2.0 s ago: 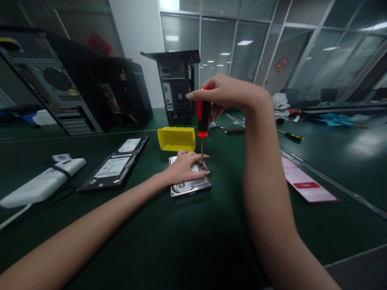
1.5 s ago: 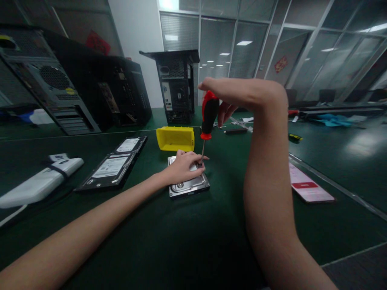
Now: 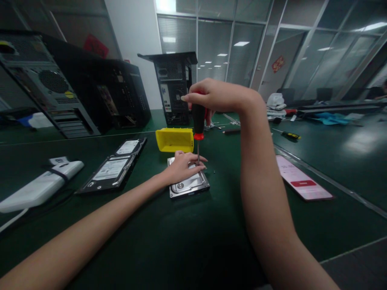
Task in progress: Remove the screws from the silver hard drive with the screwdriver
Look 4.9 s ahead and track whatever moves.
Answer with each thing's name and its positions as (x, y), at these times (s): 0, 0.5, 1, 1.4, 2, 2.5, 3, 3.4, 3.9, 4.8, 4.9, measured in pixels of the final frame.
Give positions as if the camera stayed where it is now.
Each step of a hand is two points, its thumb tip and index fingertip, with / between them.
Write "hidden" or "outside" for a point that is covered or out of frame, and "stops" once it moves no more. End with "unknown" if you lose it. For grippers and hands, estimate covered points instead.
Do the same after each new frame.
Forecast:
red and black screwdriver: (198, 130) (234, 103) (232, 106) (194, 120) (177, 128) (165, 111) (164, 120) (168, 121) stops
left hand: (206, 167)/(207, 163) (217, 171)/(215, 170) (194, 152)/(191, 153) (167, 157)/(164, 158) (165, 154)/(166, 155) (167, 154)/(165, 156) (170, 157)/(168, 158) (170, 158)/(168, 158) (171, 157)/(170, 158) (167, 157)/(167, 155) (168, 157)/(168, 154)
right hand: (183, 100)/(193, 110) (245, 51)/(242, 70) (243, 61)/(243, 76) (180, 84)/(189, 90) (167, 118)/(167, 104) (161, 98)/(161, 86) (156, 109)/(155, 99) (158, 111)/(157, 100) stops

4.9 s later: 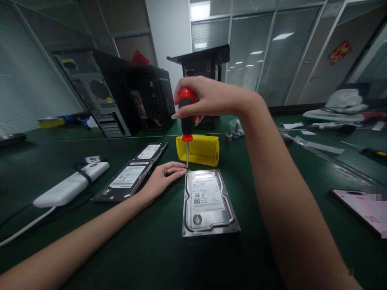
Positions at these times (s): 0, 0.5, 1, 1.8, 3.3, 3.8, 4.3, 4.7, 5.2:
right hand: (174, 118)/(176, 105) (171, 123)/(172, 109) (172, 124)/(171, 109) (175, 119)/(176, 107) (172, 121)/(175, 108) (172, 121)/(175, 109) (171, 122)/(174, 108) (165, 121)/(171, 107) (164, 120)/(170, 104)

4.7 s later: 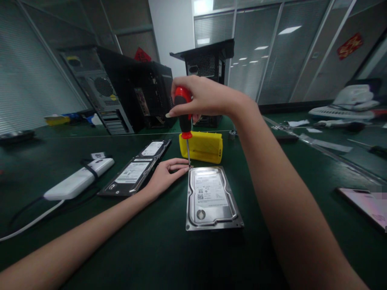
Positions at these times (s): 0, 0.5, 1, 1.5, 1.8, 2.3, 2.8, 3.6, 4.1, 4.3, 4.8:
right hand: (169, 117)/(175, 103) (168, 116)/(174, 100) (160, 110)/(169, 102) (161, 102)/(171, 103) (162, 104)/(171, 102) (167, 103)/(165, 101) (166, 103)/(165, 101) (163, 104)/(161, 101) (160, 106)/(167, 103) (160, 105)/(169, 103) (157, 104)/(164, 101)

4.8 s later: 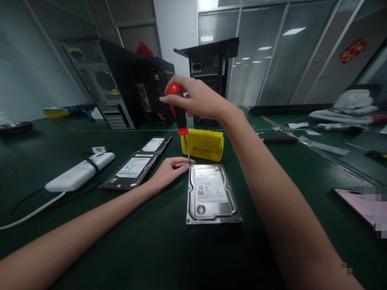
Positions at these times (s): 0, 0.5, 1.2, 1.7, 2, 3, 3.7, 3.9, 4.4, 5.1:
right hand: (162, 99)/(168, 96) (161, 101)/(169, 97) (160, 100)/(167, 97) (160, 101)/(166, 97) (159, 101)/(169, 97) (168, 102)/(175, 98) (161, 90)/(173, 100) (171, 89)/(177, 99) (165, 93)/(171, 99) (168, 95)/(167, 100)

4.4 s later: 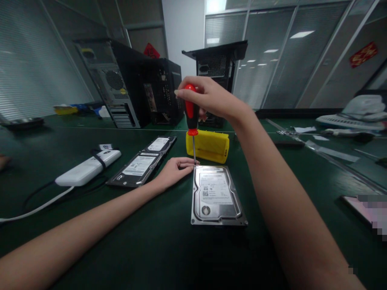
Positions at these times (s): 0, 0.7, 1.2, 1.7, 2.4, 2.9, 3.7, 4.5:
right hand: (176, 94)/(181, 100) (179, 96)/(177, 100) (174, 102)/(175, 98) (177, 94)/(173, 100) (173, 89)/(187, 101) (177, 92)/(179, 96) (176, 98)/(187, 97) (178, 86)/(183, 101)

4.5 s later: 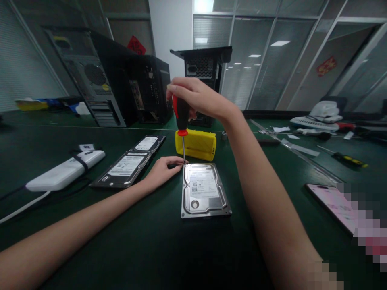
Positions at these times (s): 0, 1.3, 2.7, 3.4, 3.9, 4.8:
right hand: (167, 87)/(171, 102) (160, 97)/(166, 102) (163, 90)/(169, 103) (161, 92)/(167, 104) (174, 89)/(175, 102) (168, 90)/(173, 100)

